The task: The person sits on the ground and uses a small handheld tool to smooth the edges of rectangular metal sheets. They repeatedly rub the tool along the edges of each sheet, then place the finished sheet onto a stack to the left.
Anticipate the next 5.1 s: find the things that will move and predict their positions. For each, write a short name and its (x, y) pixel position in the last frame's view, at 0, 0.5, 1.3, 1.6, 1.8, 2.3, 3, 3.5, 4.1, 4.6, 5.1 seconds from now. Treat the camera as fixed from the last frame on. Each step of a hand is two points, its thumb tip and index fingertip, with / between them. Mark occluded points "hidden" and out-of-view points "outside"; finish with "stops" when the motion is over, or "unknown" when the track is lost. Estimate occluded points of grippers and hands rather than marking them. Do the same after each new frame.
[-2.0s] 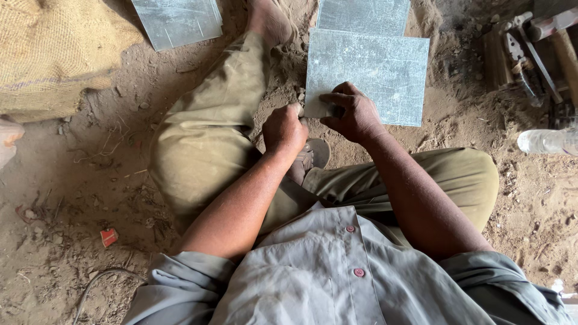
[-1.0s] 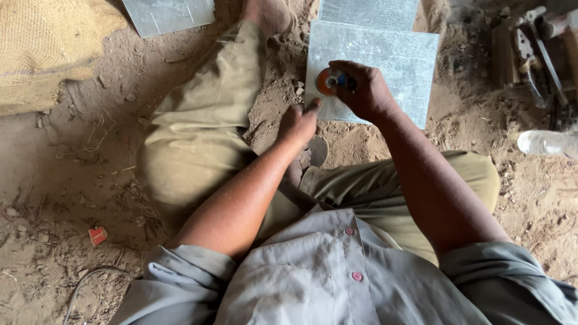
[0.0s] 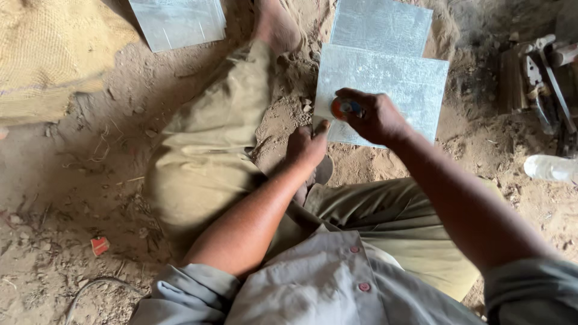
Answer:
rectangular galvanized metal sheet: (381, 97) (381, 97) (383, 121) (370, 117) (368, 91) stops
small square metal template: (323, 125) (322, 130) (305, 124) (323, 142) (325, 144) (334, 146) (327, 146) (328, 147) (329, 144) (328, 144) (330, 136)
small orange and blue hand tool: (346, 108) (343, 157) hidden hidden hidden (350, 148) (346, 152) (347, 154) (358, 145) (371, 139) (360, 123)
left hand: (325, 120)/(322, 141) (324, 119)/(319, 136) (298, 120)/(305, 120) (315, 139)/(317, 140) (323, 140)/(324, 139) (307, 135)/(312, 133) (304, 153)/(306, 154) (304, 152)/(306, 154) (311, 156)/(307, 139) (329, 142)/(327, 146) (327, 133)/(324, 144)
right hand: (340, 111)/(336, 89) (340, 158)/(345, 136) (381, 162)/(388, 175) (401, 143)/(409, 150) (417, 122)/(423, 111) (330, 163)/(336, 137) (331, 163)/(336, 138) (331, 164)/(336, 138) (345, 153)/(352, 131) (368, 144)/(377, 126) (354, 122)/(367, 102)

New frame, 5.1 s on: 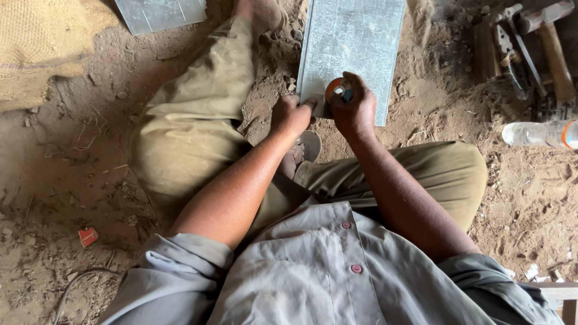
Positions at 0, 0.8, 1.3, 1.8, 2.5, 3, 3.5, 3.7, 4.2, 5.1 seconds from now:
rectangular galvanized metal sheet: (351, 57) (351, 57) (351, 57) (351, 57) (351, 57) (357, 89) (353, 85) (357, 76) stops
small square metal template: (312, 107) (310, 112) (307, 102) (309, 102) (309, 107) (284, 95) (305, 106) (309, 106) (313, 110) (308, 111)
small orange and blue hand tool: (340, 92) (335, 125) (327, 82) (317, 74) (350, 153) hidden hidden hidden (328, 115) (328, 115)
left hand: (310, 104)/(307, 114) (314, 101)/(301, 102) (311, 102)/(309, 109) (311, 98)/(306, 99) (316, 111)/(303, 106) (281, 90)/(288, 92) (303, 103)/(305, 104) (304, 106)/(305, 109) (288, 124)/(288, 114) (292, 124)/(292, 121)
right hand: (335, 90)/(346, 71) (331, 124)/(339, 104) (325, 89)/(317, 73) (305, 77)/(295, 67) (349, 128)/(348, 142) (366, 141)/(368, 152) (398, 99)/(413, 94) (335, 118)/(355, 84) (312, 127)/(313, 99) (317, 127)/(315, 104)

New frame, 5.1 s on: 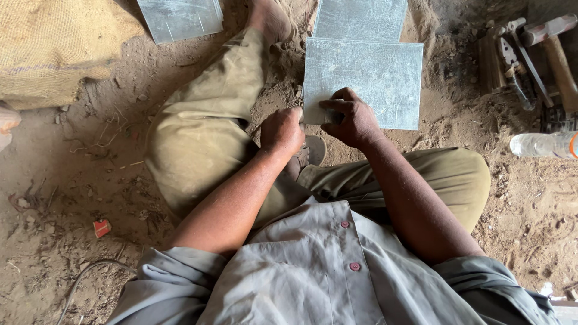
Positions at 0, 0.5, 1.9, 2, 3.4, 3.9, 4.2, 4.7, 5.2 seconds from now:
rectangular galvanized metal sheet: (363, 83) (363, 83) (363, 83) (363, 83) (363, 83) (363, 83) (363, 83) (355, 91) (360, 72)
small square metal template: (315, 113) (318, 112) (307, 101) (307, 98) (312, 102) (311, 105) (311, 109) (318, 138) (478, 186)
small orange and blue hand tool: (334, 116) (365, 107) (305, 72) (301, 70) (343, 93) (330, 131) (347, 106) (335, 142) hidden
left hand: (299, 124)/(299, 122) (307, 130)/(295, 109) (313, 98)/(310, 110) (312, 96)/(313, 104) (307, 113)/(305, 118) (312, 102)/(309, 113) (312, 103)/(312, 113) (306, 97)/(286, 104) (334, 63)/(330, 64)
right hand: (324, 128)/(322, 105) (356, 100)/(358, 82) (297, 76)/(291, 65) (294, 74)/(286, 63) (337, 105)/(342, 88) (323, 130)/(329, 114) (340, 98)/(349, 91) (317, 154)/(328, 130) (473, 200)/(468, 190)

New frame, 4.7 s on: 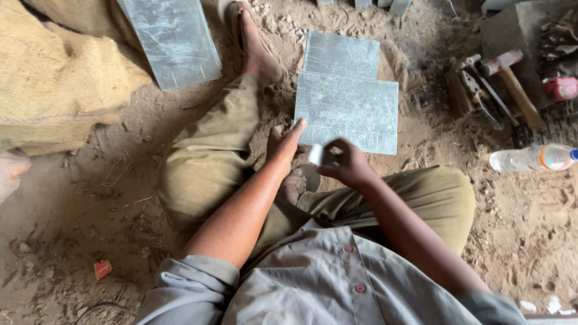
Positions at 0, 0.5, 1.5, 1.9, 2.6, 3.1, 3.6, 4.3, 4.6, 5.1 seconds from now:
rectangular galvanized metal sheet: (347, 113) (349, 97) outside (183, 20) (181, 26) (188, 29) stops
small square metal template: (317, 154) (467, 188) (467, 165) hidden hidden (491, 191) (436, 170) (363, 142) (362, 138) (368, 137)
small orange and blue hand tool: (332, 157) hidden hidden hidden hidden hidden hidden hidden hidden (379, 144)
left hand: (303, 120)/(286, 128) (325, 90)/(322, 92) (158, 20)/(162, 4) (168, 15)/outside (180, 57)/(172, 16) (232, 65)/(227, 20) (296, 122)/(286, 100) (305, 121)/(303, 110) (310, 123)/(307, 109) (302, 121)/(302, 110)
right hand: (317, 168)/(325, 147) (464, 201)/(459, 193) (452, 173)/(450, 171) unknown

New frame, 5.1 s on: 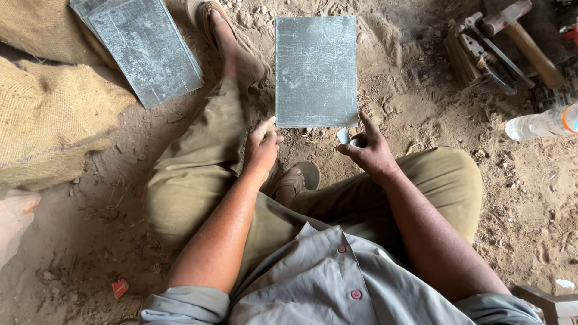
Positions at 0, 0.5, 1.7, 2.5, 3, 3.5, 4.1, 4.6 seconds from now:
rectangular galvanized metal sheet: (316, 71) (316, 71) (312, 89) (317, 86) stops
small square metal template: (344, 136) (346, 136) (324, 133) (286, 132) (285, 131) (288, 133) (287, 131) (285, 127)
small orange and blue hand tool: (357, 142) (357, 141) (339, 139) (304, 132) (303, 131) (338, 122) (303, 108) (280, 106)
left hand: (275, 129)/(275, 117) (277, 133)/(276, 119) (281, 140)/(283, 144) (275, 143)/(274, 139) (274, 143)/(274, 140) (286, 142)/(274, 138) (288, 125)/(288, 146) (286, 124)/(287, 144)
right hand: (338, 149)/(363, 113) (347, 149)/(358, 117) (324, 150)/(333, 129) (296, 144)/(292, 115) (293, 144)/(289, 115) (329, 105)/(330, 113) (300, 113)/(298, 96) (275, 109)/(269, 98)

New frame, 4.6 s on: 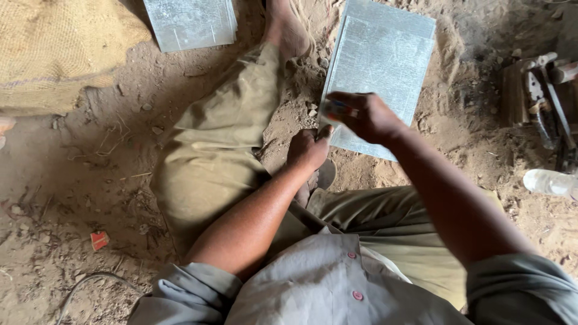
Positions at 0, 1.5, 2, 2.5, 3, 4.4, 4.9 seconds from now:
rectangular galvanized metal sheet: (377, 88) (377, 88) (377, 88) (377, 88) (377, 111) (386, 129) (386, 129)
small square metal template: (327, 129) (330, 134) (332, 137) (330, 134) (334, 153) (332, 144) (328, 142)
small orange and blue hand tool: (336, 109) (353, 151) (359, 133) (355, 181) (364, 184) (349, 150) (348, 150)
left hand: (329, 126)/(323, 148) (331, 130)/(319, 144) (333, 132)/(320, 144) (339, 138)/(315, 131) (327, 153)/(327, 159) (309, 149)/(309, 139) (310, 150)/(311, 141)
right hand: (330, 113)/(325, 95) (345, 146)/(354, 139) (353, 132)/(361, 122) (358, 177)/(358, 168) (366, 161)/(363, 167) (331, 161)/(340, 135) (331, 160)/(340, 135)

